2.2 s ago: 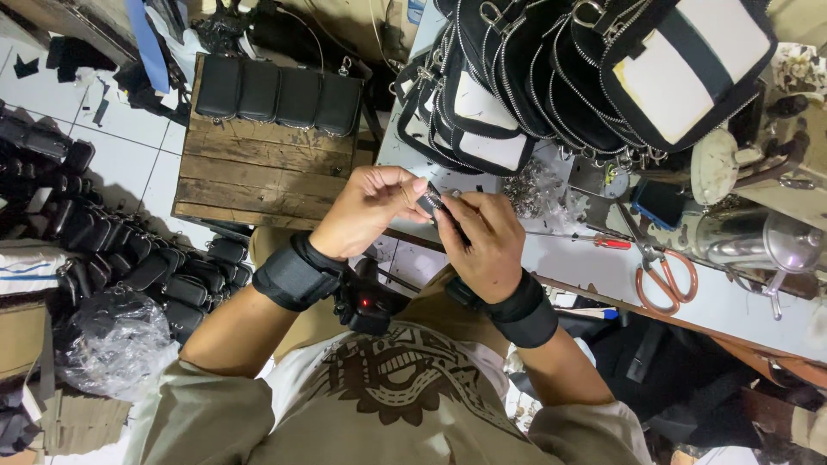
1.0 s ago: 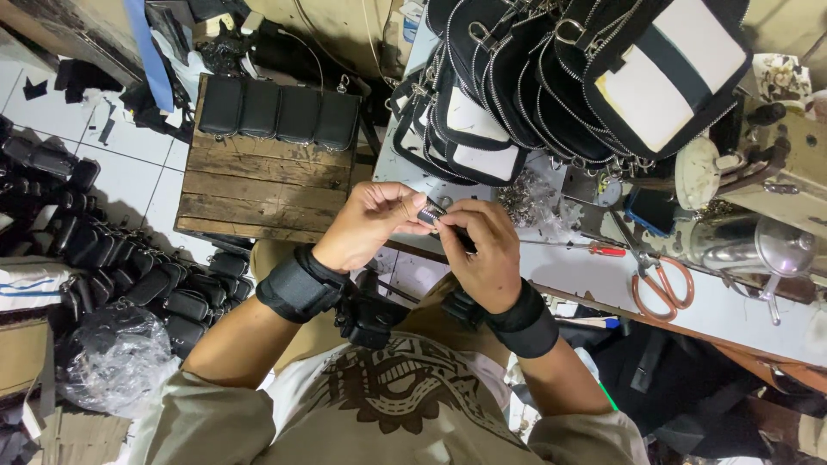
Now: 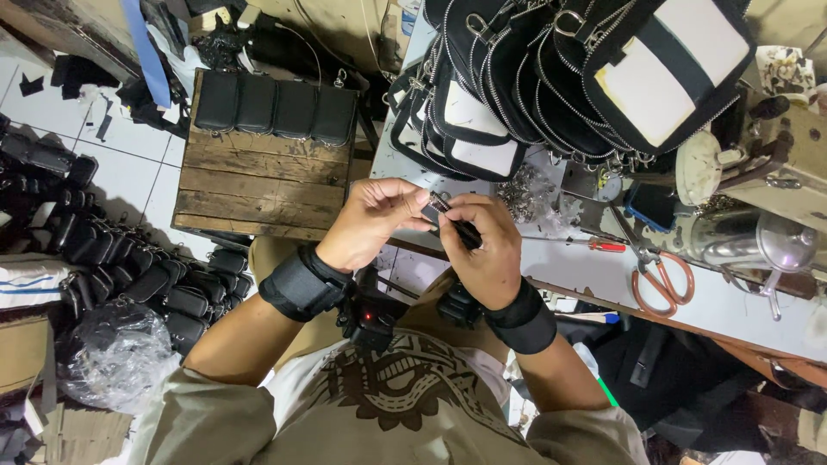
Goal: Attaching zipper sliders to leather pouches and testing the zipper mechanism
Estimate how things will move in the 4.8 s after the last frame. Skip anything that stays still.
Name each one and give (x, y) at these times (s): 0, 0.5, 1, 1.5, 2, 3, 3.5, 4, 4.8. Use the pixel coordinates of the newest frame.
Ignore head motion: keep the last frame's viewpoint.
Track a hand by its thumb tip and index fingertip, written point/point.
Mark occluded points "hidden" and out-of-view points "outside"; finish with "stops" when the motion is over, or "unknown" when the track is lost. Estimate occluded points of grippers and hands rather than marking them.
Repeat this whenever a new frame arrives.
black leather zipper pouch: (454, 223) (452, 224) (439, 231) (440, 230) (440, 229) (448, 228) (450, 228) (444, 234) (427, 234)
right hand: (445, 213)/(451, 217) (447, 213)/(452, 215) (445, 212)/(450, 203) (459, 214)/(448, 204) (457, 219)/(444, 209) (442, 220)/(449, 223) (439, 223)/(449, 223) (450, 223)/(454, 215) (526, 234)/(520, 239)

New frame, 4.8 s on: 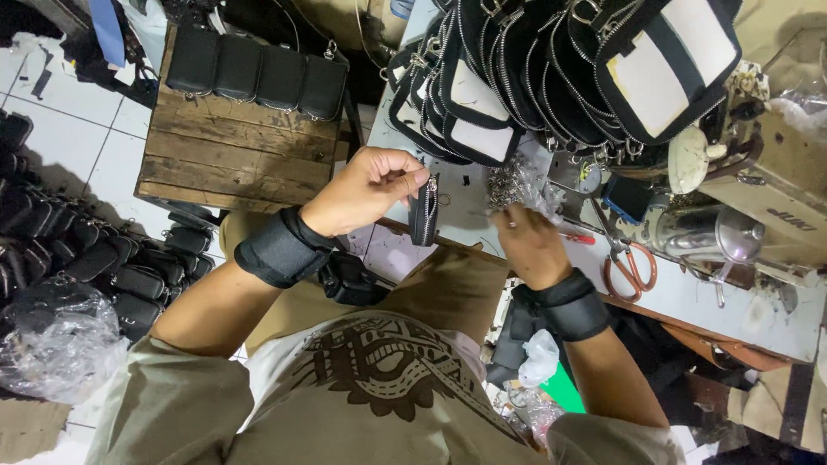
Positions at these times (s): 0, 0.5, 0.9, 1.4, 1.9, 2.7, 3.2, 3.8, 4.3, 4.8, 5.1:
black leather zipper pouch: (423, 211) (421, 209) (420, 212) (421, 220) (414, 189) (421, 191) (427, 206) (420, 218) (417, 216) (416, 213) (411, 200)
long red-handled screwdriver: (548, 229) (544, 221) (549, 215) (543, 207) (547, 214) (538, 221) hidden hidden (522, 219) (508, 207) (502, 201)
left hand: (425, 176)/(428, 189) (425, 179)/(426, 191) (425, 179)/(429, 190) (425, 185)/(431, 195) (421, 137)/(419, 154) (426, 234)/(428, 173) (409, 234)/(431, 194) (414, 238)/(440, 194) (409, 237)/(442, 187) (417, 233)/(444, 184) (399, 224)/(432, 170)
right hand: (508, 220)/(503, 224) (491, 201)/(473, 200) (485, 198)/(468, 198) (431, 204)/(461, 199) (419, 216)/(445, 224) (431, 213)/(454, 226) (448, 194)/(452, 177) (441, 209)/(443, 198) (442, 205)/(438, 191) (442, 208)/(433, 194) (524, 209)/(518, 193)

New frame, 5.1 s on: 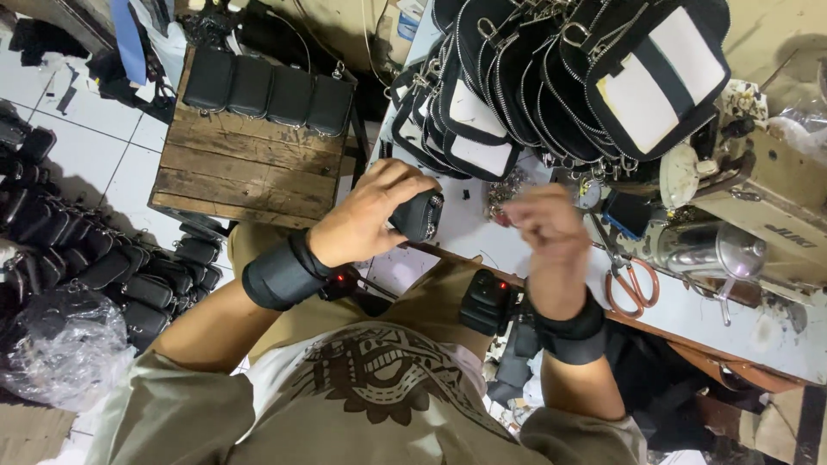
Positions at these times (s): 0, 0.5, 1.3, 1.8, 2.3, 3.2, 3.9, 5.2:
black leather zipper pouch: (416, 214) (409, 214) (409, 217) (409, 209) (409, 212) (404, 210) (412, 215) (433, 205)
long red-handled screwdriver: (504, 217) (529, 232) (583, 263) (585, 263) (569, 262) (574, 251) (584, 257) hidden
left hand: (404, 238)/(437, 186) (402, 239)/(428, 188) (387, 232)/(433, 195) (384, 229)/(428, 181) (384, 232)/(427, 186) (385, 235)/(424, 181) (393, 240)/(431, 188) (403, 277)/(344, 150)
right hand: (526, 225)/(520, 209) (493, 204)/(489, 191) (518, 241)/(488, 230) (535, 235)/(497, 228) (520, 235)/(495, 232) (531, 230)/(495, 217) (538, 233)/(504, 223) (482, 206)/(480, 180)

